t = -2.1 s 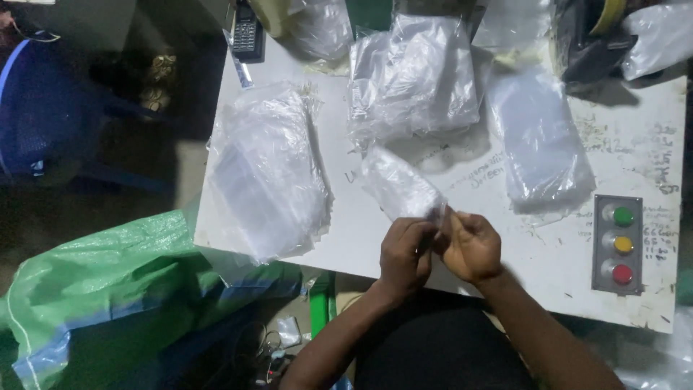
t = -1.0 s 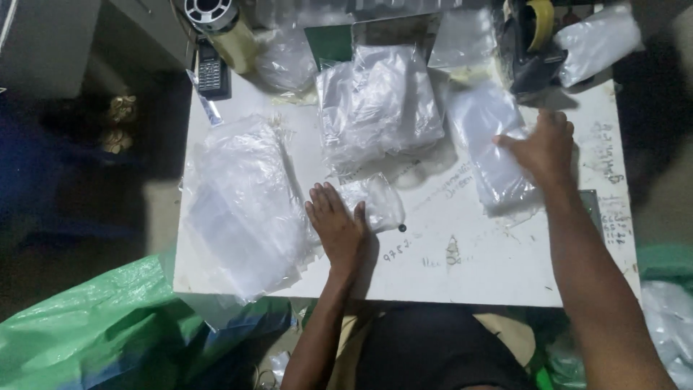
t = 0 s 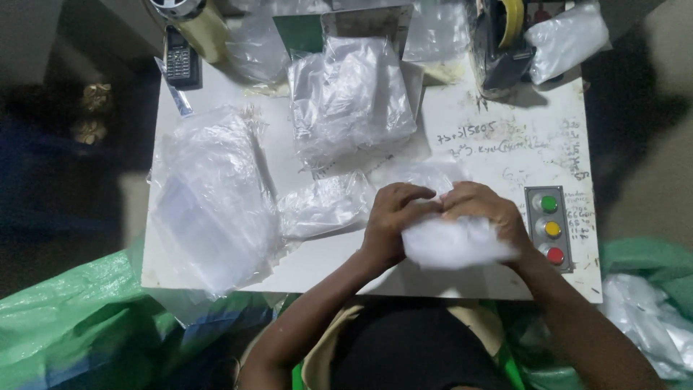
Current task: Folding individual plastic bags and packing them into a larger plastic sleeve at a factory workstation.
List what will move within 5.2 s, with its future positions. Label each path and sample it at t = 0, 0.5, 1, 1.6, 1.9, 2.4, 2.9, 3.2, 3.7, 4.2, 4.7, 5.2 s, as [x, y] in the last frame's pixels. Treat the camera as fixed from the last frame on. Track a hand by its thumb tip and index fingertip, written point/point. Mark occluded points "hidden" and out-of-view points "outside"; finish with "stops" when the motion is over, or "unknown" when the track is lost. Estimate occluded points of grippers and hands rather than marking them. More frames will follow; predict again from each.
stack of clear plastic bags: [446, 219] [430, 207] [429, 215] [429, 224] [442, 214] [447, 212] [498, 232] [471, 234] [464, 216] [438, 197] [415, 215] [421, 207]
clear plastic sleeve: hidden hidden hidden hidden [184, 296] [147, 310] [403, 213] [438, 216] [441, 196] [432, 190] [415, 214] [421, 207]
left hand: [436, 218]/[442, 208] [403, 213]/[394, 196] [425, 222]/[400, 211] [295, 248]/[284, 236] [188, 320]/[191, 327] [148, 317]/[145, 317] [409, 213]/[403, 214] [424, 220]/[412, 224] [428, 221]/[434, 212] [451, 241]/[452, 239] [456, 265]/[457, 243] [419, 232]/[416, 203]
right hand: [448, 239]/[446, 219] [428, 251]/[458, 199] [430, 223]/[434, 205] [423, 231]/[426, 214] [438, 229]/[439, 220] [439, 236]/[443, 220] [497, 241]/[480, 215] [472, 232]/[468, 222] [466, 218]/[472, 200] [458, 213]/[457, 213] [475, 215]/[434, 223] [419, 237]/[420, 212]

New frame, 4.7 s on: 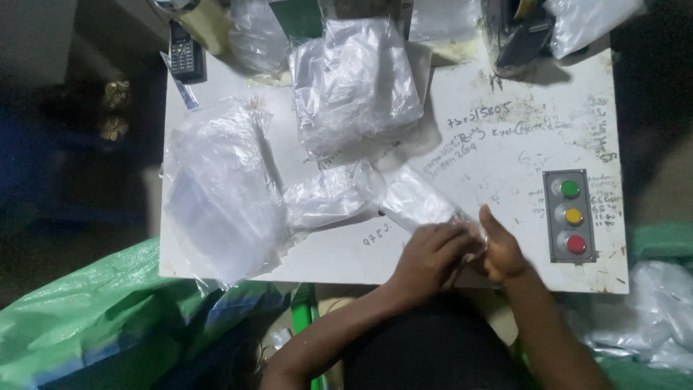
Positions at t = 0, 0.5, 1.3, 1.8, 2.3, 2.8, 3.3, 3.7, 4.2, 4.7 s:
packet of folded clear bags: [330, 196] [330, 196] [330, 196] [330, 196] [330, 196] [330, 196] [330, 196] [330, 196] [330, 196] [353, 206]
stack of clear plastic bags: [426, 206] [432, 198] [432, 246] [423, 267] [385, 216] [400, 224] [406, 204] [429, 225] [429, 254] outside
clear plastic sleeve: [426, 206] [432, 198] [432, 246] [423, 267] [385, 216] [400, 224] [406, 204] [429, 225] [429, 254] outside
left hand: [467, 258]/[469, 236] [429, 224]/[426, 194] [418, 234]/[418, 211] [415, 250]/[408, 247] [384, 221]/[380, 223] [403, 230]/[395, 223] [425, 224]/[426, 220] [428, 219]/[427, 215] [398, 232]/[394, 216] [368, 215]/[371, 206]
right hand: [489, 205]/[446, 215] [429, 230]/[430, 203] [442, 233]/[442, 217] [429, 251]/[435, 251] [543, 55]/[540, 50] [533, 6]/[539, 15] [460, 170]/[458, 179] [430, 222]/[445, 182] [448, 245]/[442, 235] outside

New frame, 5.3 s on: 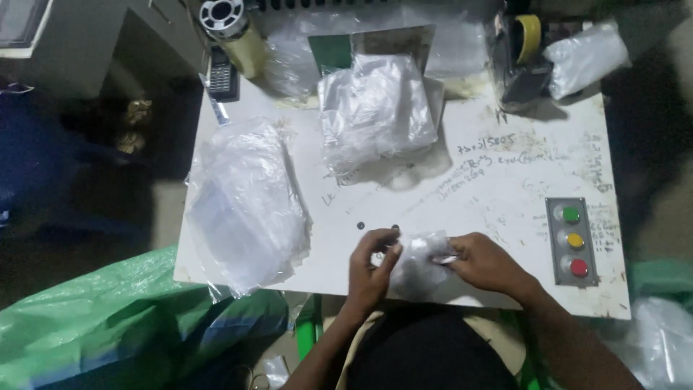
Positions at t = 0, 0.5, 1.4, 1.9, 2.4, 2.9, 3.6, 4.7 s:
packet of folded clear bags: [420, 261] [379, 94] [381, 110] [390, 115] [389, 106] stops
stack of clear plastic bags: [290, 67] [290, 67] [290, 67] [290, 67] [290, 67] [290, 67] [316, 38] [412, 240]
stack of clear plastic bags: [460, 54] [460, 54] [460, 54] [460, 54] [460, 54] [460, 54] [452, 68] [488, 144]
left hand: [400, 247]/[399, 237] [342, 210]/[342, 191] [367, 121]/[364, 97] [369, 127]/[365, 99] [325, 101]/[306, 96] [281, 48]/[302, 65] [319, 40]/[320, 45] [365, 219]/[374, 220]
right hand: [450, 264]/[443, 264] [389, 140]/[388, 102] [375, 107]/[373, 90] [375, 113]/[372, 89] [429, 79]/[438, 63] [474, 40]/[476, 69] [447, 54]/[458, 51] [472, 219]/[443, 220]

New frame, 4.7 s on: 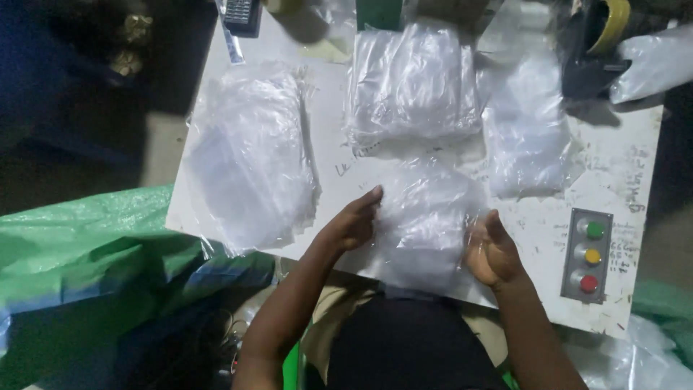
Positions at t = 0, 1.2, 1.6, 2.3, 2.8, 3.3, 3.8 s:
stack of clear plastic bags: [424, 225] [443, 215] [433, 209] [431, 228] [448, 222] [464, 216] [559, 231]
clear plastic sleeve: hidden hidden hidden hidden [221, 227] [168, 236] [422, 197]
left hand: [379, 195]/[385, 196] [415, 218]/[405, 189] [402, 200]/[381, 189] [390, 222]/[382, 200] [215, 251]/[217, 252] [179, 249]/[178, 250] [429, 191]/[426, 187]
right hand: [492, 214]/[459, 209] [420, 275]/[442, 228] [433, 235]/[439, 208] [431, 240]/[436, 213] [447, 232]/[457, 214] [456, 247]/[467, 225] [527, 259]/[560, 235]

